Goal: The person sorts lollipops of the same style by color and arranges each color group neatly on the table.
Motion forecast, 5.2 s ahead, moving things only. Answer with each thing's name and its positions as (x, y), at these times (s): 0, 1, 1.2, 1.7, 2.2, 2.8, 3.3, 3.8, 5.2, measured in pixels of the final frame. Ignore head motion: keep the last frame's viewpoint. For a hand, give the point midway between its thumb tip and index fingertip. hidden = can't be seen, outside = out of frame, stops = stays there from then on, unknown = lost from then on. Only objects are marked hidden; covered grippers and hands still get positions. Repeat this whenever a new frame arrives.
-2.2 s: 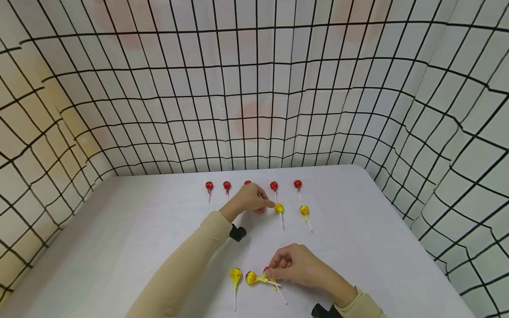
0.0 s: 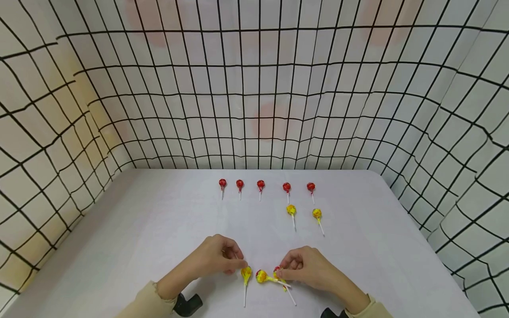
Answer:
yellow lollipop: (278, 274) (278, 273) (279, 273) (278, 273) (279, 272) (280, 268) (284, 263) (281, 248) (258, 213)
right hand: (282, 272) (282, 272) (282, 271) (282, 271) (282, 270) (284, 266) (287, 261) (285, 246) (262, 209)

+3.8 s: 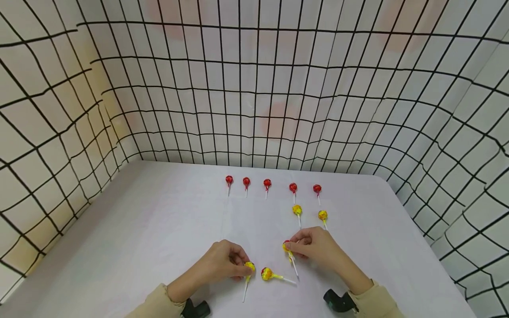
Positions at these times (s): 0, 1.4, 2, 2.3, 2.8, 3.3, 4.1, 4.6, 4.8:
yellow lollipop: (287, 247) (265, 211) stops
right hand: (291, 246) (269, 208) (270, 207) (270, 208) (270, 208) (270, 208) (272, 205) (277, 207) (278, 212)

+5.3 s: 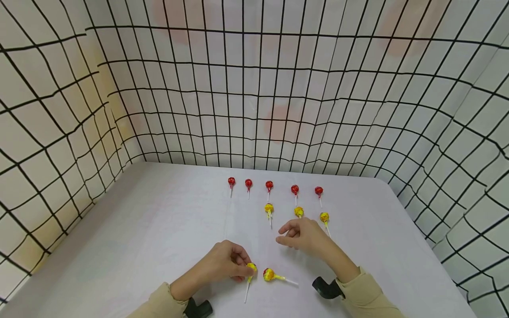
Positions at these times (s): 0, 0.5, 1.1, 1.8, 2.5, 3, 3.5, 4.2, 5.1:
yellow lollipop: (251, 270) (251, 270) (251, 270) (252, 270) (252, 269) (252, 269) (249, 260) (243, 219) (249, 205)
left hand: (257, 269) (257, 269) (257, 269) (257, 269) (257, 269) (257, 269) (254, 259) (248, 219) (254, 205)
right hand: (281, 238) (282, 264) (280, 271) (277, 274) (273, 275) stops

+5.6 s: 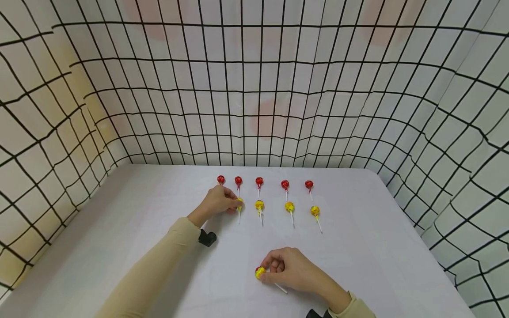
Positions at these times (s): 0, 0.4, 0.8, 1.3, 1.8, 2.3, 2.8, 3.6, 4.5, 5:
yellow lollipop: (261, 273) (260, 273) (261, 272) (262, 272) (262, 270) (263, 270) (263, 268) (248, 248) (224, 213) (217, 207)
left hand: (243, 203) (243, 203) (243, 204) (243, 204) (239, 203) (230, 209) (228, 217) (221, 247) (227, 279) (229, 288)
right hand: (264, 273) (264, 272) (263, 272) (264, 272) (265, 270) (265, 269) (265, 267) (251, 247) (229, 213) (220, 205)

